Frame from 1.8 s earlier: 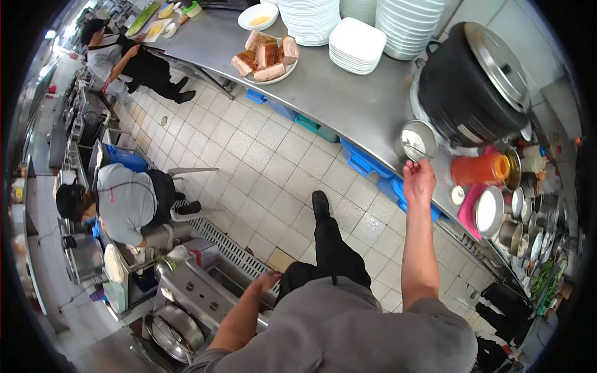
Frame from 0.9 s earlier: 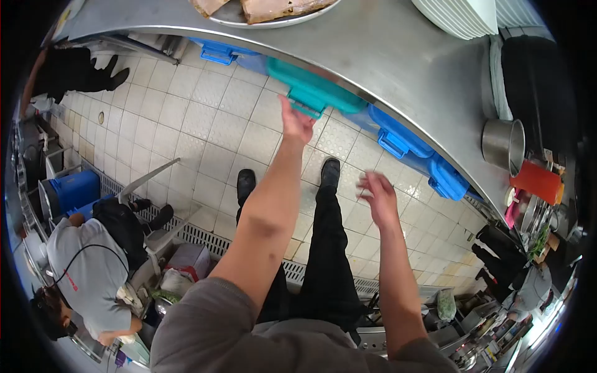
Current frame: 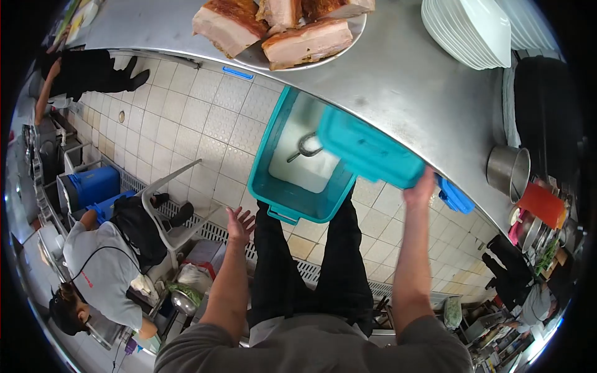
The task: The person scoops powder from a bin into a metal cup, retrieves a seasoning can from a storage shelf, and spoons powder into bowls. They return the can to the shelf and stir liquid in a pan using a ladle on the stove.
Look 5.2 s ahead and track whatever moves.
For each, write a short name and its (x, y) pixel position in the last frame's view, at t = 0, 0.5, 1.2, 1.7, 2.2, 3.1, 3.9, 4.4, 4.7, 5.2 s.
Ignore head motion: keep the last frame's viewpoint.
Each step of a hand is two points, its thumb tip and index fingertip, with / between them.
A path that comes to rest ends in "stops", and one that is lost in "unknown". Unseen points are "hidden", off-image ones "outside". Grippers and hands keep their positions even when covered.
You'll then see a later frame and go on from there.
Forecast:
small metal cup: (508, 172) (508, 172) (510, 172) (505, 182) (488, 196) (310, 178) (250, 224) (312, 137) (299, 156) (293, 176)
small metal spoon: (512, 184) (512, 184) (514, 184) (521, 213) (526, 267) hidden hidden hidden hidden hidden
teal bin lid: (370, 147) hidden hidden hidden (424, 153) stops
metal scoop: (307, 146) (307, 146) (307, 146) (307, 146) (307, 146) (307, 146) (312, 147) (321, 167) (320, 179) (335, 140)
left hand: (228, 205)/(242, 204) (291, 186)/(290, 190) (509, 202)/(530, 149) (509, 221)/(531, 174) (485, 250)/(511, 191) (328, 200)/(295, 169) (262, 241)/(227, 210) (313, 132)/(310, 137) (294, 141)/(298, 148) (297, 171)/(287, 167)
right hand: (431, 157)/(419, 150) (460, 171)/(461, 170) (526, 203)/(523, 201) (527, 244)/(530, 241) (521, 276)/(519, 275) (418, 251)/(415, 248) (294, 150)/(295, 156) (308, 177)/(309, 174) (320, 181)/(316, 186) (341, 145)/(344, 143)

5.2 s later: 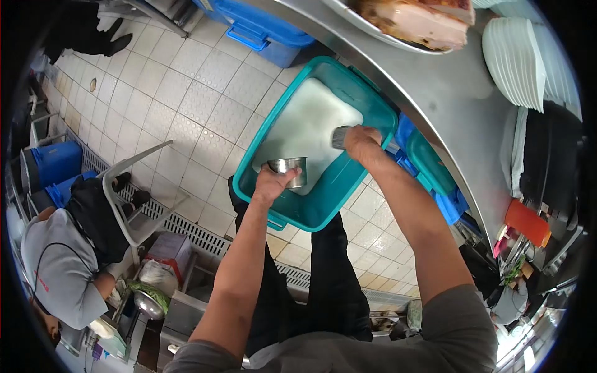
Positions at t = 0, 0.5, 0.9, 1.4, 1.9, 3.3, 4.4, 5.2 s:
small metal cup: (288, 173) (285, 164) (287, 163) (291, 169) (301, 161) (281, 180) (293, 183) (272, 186)
metal scoop: (342, 138) (316, 136) (319, 129) (304, 131) (309, 158) (334, 141) (351, 153) (324, 124)
left hand: (300, 168)/(284, 161) (296, 169)/(276, 155) (297, 177)/(276, 153) (299, 184)/(279, 158) (308, 179)/(287, 144) (284, 197)/(267, 158) (300, 202)/(277, 162) (281, 206)/(256, 167)
right hand: (351, 144)/(353, 142) (327, 146)/(328, 146) (324, 128)/(328, 131) (318, 124)/(323, 127) (330, 157)/(334, 155) (357, 130)/(365, 131) (373, 157)/(385, 162) (327, 125)/(330, 136)

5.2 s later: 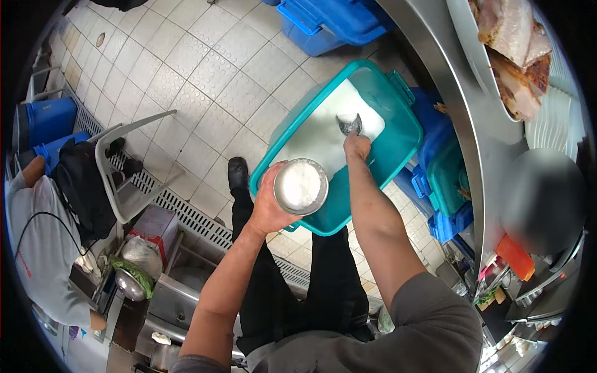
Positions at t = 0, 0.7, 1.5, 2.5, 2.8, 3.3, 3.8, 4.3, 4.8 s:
small metal cup: (300, 186) (300, 184) (354, 188) (373, 198) (378, 201) (383, 207) (387, 210) (386, 254) outside
metal scoop: (350, 125) (340, 116) (371, 176) (394, 188) (396, 191) (402, 192) (420, 202) (430, 222) (341, 152)
left hand: (305, 208)/(287, 162) (312, 206)/(286, 160) (354, 208)/(349, 163) (371, 218)/(371, 168) (379, 221)/(378, 171) (381, 227)/(384, 177) (385, 228)/(387, 180) (384, 273)/(373, 227) outside
right hand: (354, 127)/(353, 138) (355, 137)/(348, 145) (420, 209)/(425, 212) (448, 229)/(454, 232) (450, 235)/(457, 236) (456, 238)/(463, 241) (472, 259)/(480, 263) (484, 294)/(484, 291) (424, 281)/(422, 272)

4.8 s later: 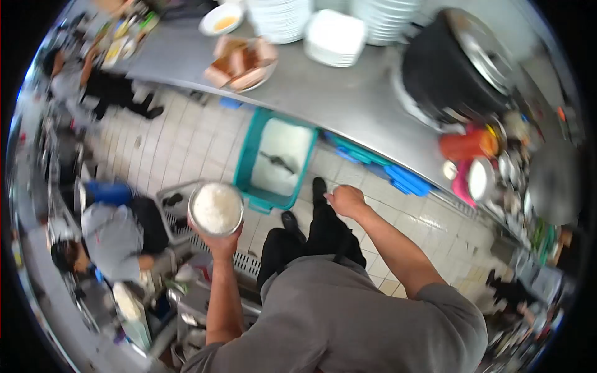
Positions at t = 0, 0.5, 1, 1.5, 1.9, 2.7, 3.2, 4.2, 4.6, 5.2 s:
small metal cup: (216, 209) (397, 247) (486, 241) (496, 218) (497, 209) (497, 202) (502, 199) (498, 191) stops
left hand: (241, 218)/(192, 202) (399, 271)/(403, 230) (484, 258)/(493, 227) (496, 232)/(500, 207) (498, 222)/(500, 199) (498, 215)/(499, 191) (503, 213)/(505, 189) (485, 226)/(488, 203) (392, 167)/(383, 155) (332, 182)/(331, 185)
right hand: (327, 195)/(332, 194) (445, 271)/(437, 268) (493, 214)/(491, 216) (508, 205)/(507, 206) (508, 214)/(505, 208) (495, 207)/(495, 195) (503, 211)/(507, 192) (540, 172)/(539, 167) (521, 194)/(518, 193) (444, 241)/(447, 242)

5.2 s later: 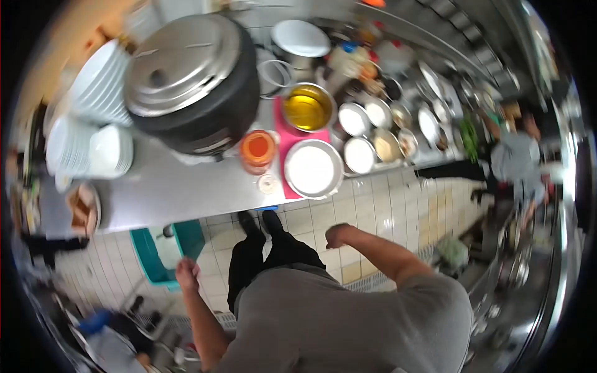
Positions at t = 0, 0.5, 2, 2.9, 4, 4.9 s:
teal bin lid: hidden (202, 209) (157, 251) (155, 245) (153, 217) (153, 217)
left hand: (181, 257)/(185, 258) (171, 282)/(167, 277) (148, 289)/(142, 283) (147, 263)/(142, 259) (172, 253)/(171, 250) (245, 277)/(240, 271)
right hand: (322, 245)/(331, 240) (315, 256)/(314, 248) (190, 269)/(190, 264) (178, 239)/(184, 237) (218, 244)/(222, 241) (330, 313)/(329, 313)

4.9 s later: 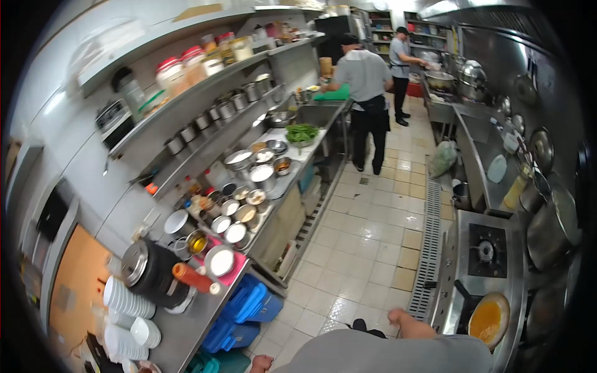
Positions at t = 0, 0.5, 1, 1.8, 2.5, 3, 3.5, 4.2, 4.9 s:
chrome faucet handle: hidden hidden hidden (515, 133) (526, 174) (527, 185) stops
left hand: (275, 356)/(272, 356) (301, 290)/(298, 293) (368, 164)/(367, 166) (418, 137)/(417, 138) (437, 119)/(435, 120) (442, 120)/(438, 121) (429, 116)/(425, 117) (413, 108)/(410, 110) (419, 105)/(416, 106)
right hand: (390, 319)/(392, 320) (411, 225)/(410, 229) (441, 193)/(440, 197) (472, 148)/(473, 150) (528, 174)/(527, 174) (526, 175)/(525, 180) (518, 171)/(519, 173) (519, 177)/(522, 182) (519, 178)/(520, 182)

